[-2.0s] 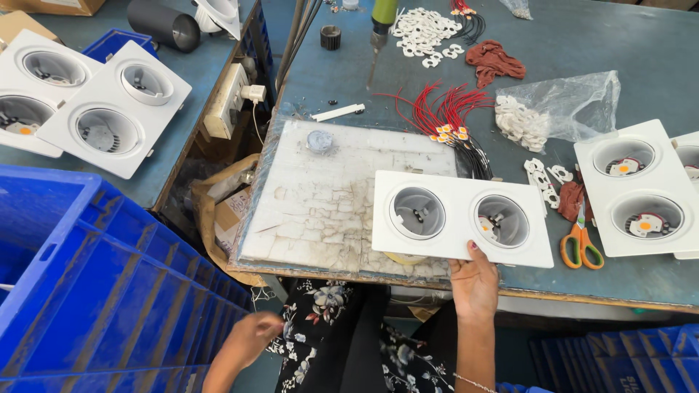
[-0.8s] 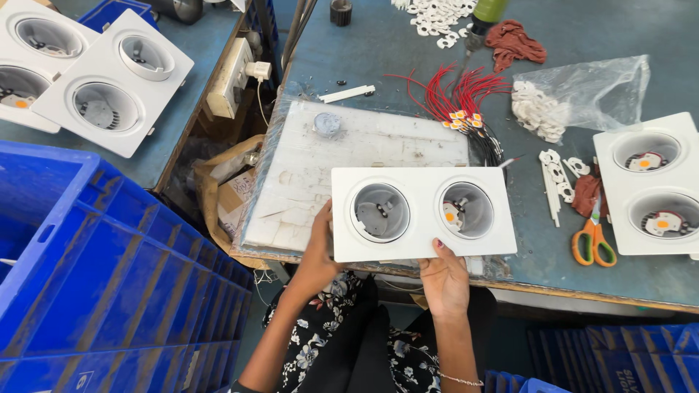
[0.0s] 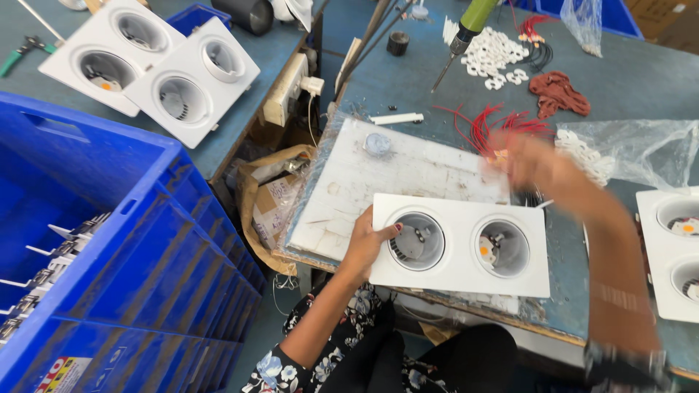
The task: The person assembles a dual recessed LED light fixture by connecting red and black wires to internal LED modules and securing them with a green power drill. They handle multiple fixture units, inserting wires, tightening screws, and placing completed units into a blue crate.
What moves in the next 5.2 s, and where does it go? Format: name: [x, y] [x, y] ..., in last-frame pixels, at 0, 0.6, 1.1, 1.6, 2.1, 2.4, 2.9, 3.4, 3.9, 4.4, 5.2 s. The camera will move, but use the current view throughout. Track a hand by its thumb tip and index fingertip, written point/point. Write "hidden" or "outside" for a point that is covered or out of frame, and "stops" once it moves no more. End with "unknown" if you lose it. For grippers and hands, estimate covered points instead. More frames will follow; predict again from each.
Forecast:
white dual recessed light fixture: [459, 245] [463, 246] [456, 220] [464, 241] [458, 244] [458, 241] [458, 237] stops
green electric screwdriver: [475, 20] outside [517, 68] [519, 180] [547, 156] [542, 157] [541, 169] [552, 167] [542, 165] [541, 169] [524, 162]
left hand: [401, 229]/[398, 207] [403, 227]/[394, 200] [410, 217]/[399, 191] [407, 224]/[397, 199] [401, 227]/[394, 201] [402, 226]/[395, 201] [401, 220]/[396, 197] stops
right hand: [520, 166]/[505, 150] outside unknown

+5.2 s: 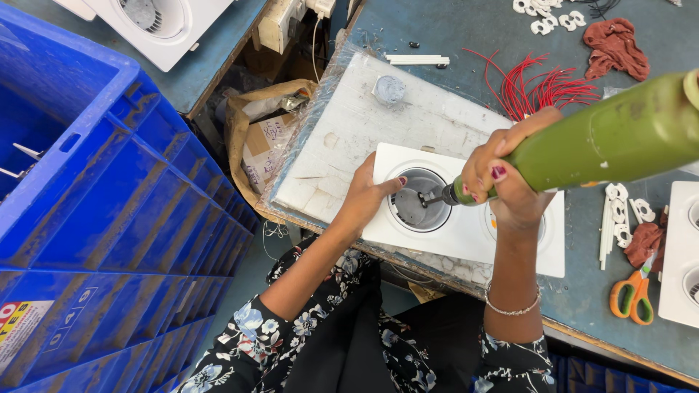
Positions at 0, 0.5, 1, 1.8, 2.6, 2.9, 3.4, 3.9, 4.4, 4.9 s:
green electric screwdriver: [579, 147] [600, 119] [600, 117] [623, 135] [587, 114] [582, 107] [645, 92] [680, 24] outside outside
small black wire clamp: [423, 200] [423, 200] [423, 200] [423, 202] [423, 199] [423, 199] [424, 199] [434, 191] [449, 174] [442, 184]
left hand: [404, 183]/[400, 156] [417, 195]/[424, 202] [423, 191]/[418, 198] [417, 193]/[419, 202] [429, 167]/[429, 180] [427, 166]/[433, 176] [418, 186]/[417, 194] [422, 190]/[420, 189] [440, 183]/[441, 172] [433, 188]/[436, 177]
right hand: [502, 161]/[516, 146] [522, 140]/[530, 131] [522, 134]/[530, 126] [592, 124]/[594, 119] [534, 114]/[542, 113] [517, 117]/[525, 115] [620, 73]/[615, 74] outside [457, 190]/[464, 172] [446, 190]/[448, 180]

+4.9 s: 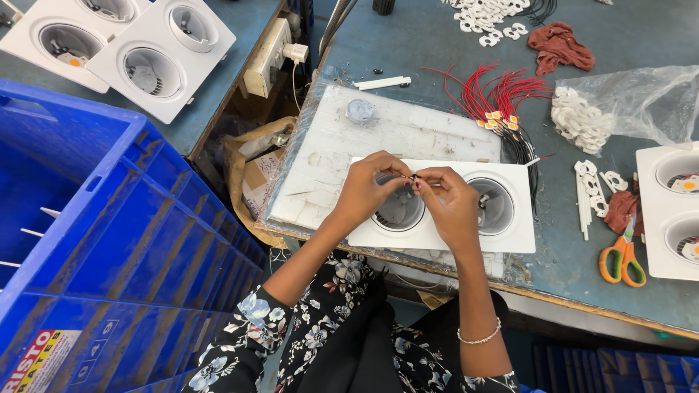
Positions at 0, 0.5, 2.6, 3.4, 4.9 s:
small black wire clamp: [413, 178] [409, 184] [557, 237] stops
left hand: [407, 183]/[407, 173] [402, 184]/[403, 174] [399, 174]/[401, 167] [390, 171]/[391, 163] [393, 173]/[397, 166]

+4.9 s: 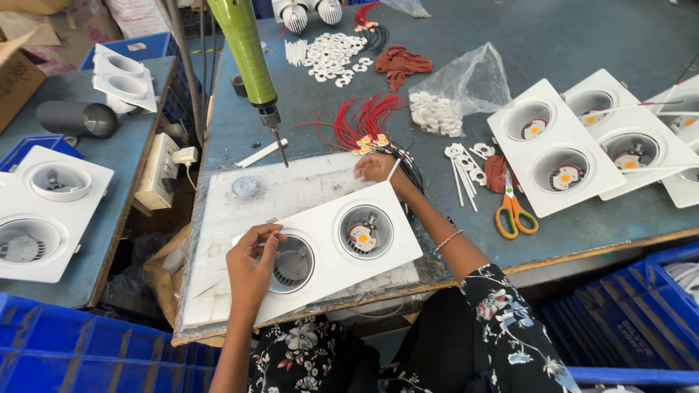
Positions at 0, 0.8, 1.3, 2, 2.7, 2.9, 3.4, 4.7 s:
LED chip with red and black wires: hidden [373, 133] [375, 88] [261, 274] [223, 302] [221, 314] [213, 316] [214, 233]
white paste applicator stick: hidden hidden hidden hidden hidden [255, 180] [257, 182] [236, 191]
left hand: [276, 235]/[279, 227] [280, 233]/[283, 226] [286, 240]/[275, 217] [255, 295]/[248, 273] [212, 314]/[227, 304] [211, 327]/[226, 314] [203, 330]/[219, 316] [213, 247]/[218, 239]
right hand: [356, 171]/[354, 167] [385, 124]/[383, 125] [408, 62]/[405, 64] [289, 241]/[295, 247] [271, 197]/[264, 185] [263, 180]/[261, 179] [264, 175]/[260, 176] [244, 183]/[246, 186]

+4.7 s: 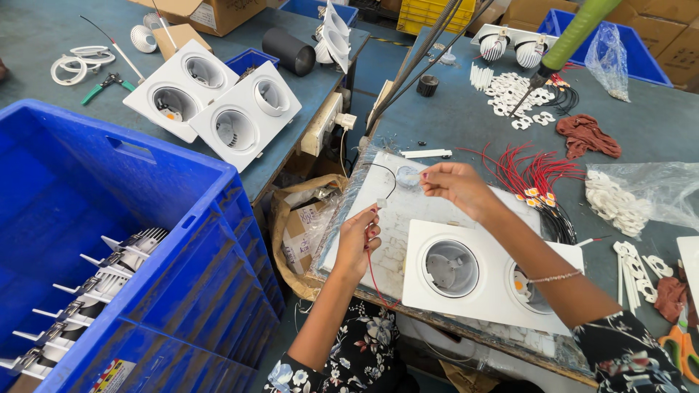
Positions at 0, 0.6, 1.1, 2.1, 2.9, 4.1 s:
LED chip with red and black wires: [381, 203] [382, 201] [396, 208] [412, 226] [417, 226] [362, 208]
white paste applicator stick: [414, 177] [398, 201] [408, 219] [442, 229] [433, 229] [425, 172]
left hand: [375, 214]/[380, 209] [372, 214]/[380, 205] [385, 220]/[394, 211] [394, 230]/[403, 231] [404, 233]/[417, 227] [352, 219]/[362, 207]
right hand: [428, 174]/[424, 177] [413, 209]/[411, 201] [413, 241]/[411, 231] [472, 256]/[457, 236] [450, 233]/[442, 232] [436, 171]/[434, 168]

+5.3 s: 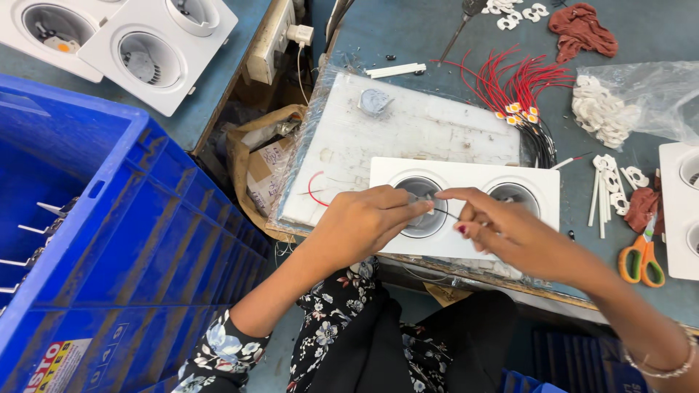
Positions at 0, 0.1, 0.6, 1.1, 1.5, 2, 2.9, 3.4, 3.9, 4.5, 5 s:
LED chip with red and black wires: [428, 209] [428, 213] [412, 207] [405, 205] [404, 205] [404, 207] [404, 207] [405, 207] [406, 207] [404, 206] [401, 204]
white plastic LED holder ring: hidden hidden hidden hidden hidden [630, 190] [400, 209] [402, 208] [405, 209] [404, 209] [400, 207]
left hand: [411, 221]/[432, 204] [410, 221]/[428, 205] [391, 202]/[387, 196] [395, 196]/[392, 195] [377, 194]/[386, 179] [342, 230]/[346, 213] [387, 207]/[393, 191] [396, 206]/[397, 197] [394, 212]/[404, 198] [394, 204]/[407, 201] [384, 210]/[406, 200]
right hand: [470, 226]/[438, 195] [461, 228]/[436, 200] [442, 230]/[415, 207] [419, 227]/[408, 207] [424, 214]/[414, 192] [612, 209]/[617, 178] [402, 207]/[402, 200] [412, 207]/[413, 197] [465, 172]/[464, 165] stops

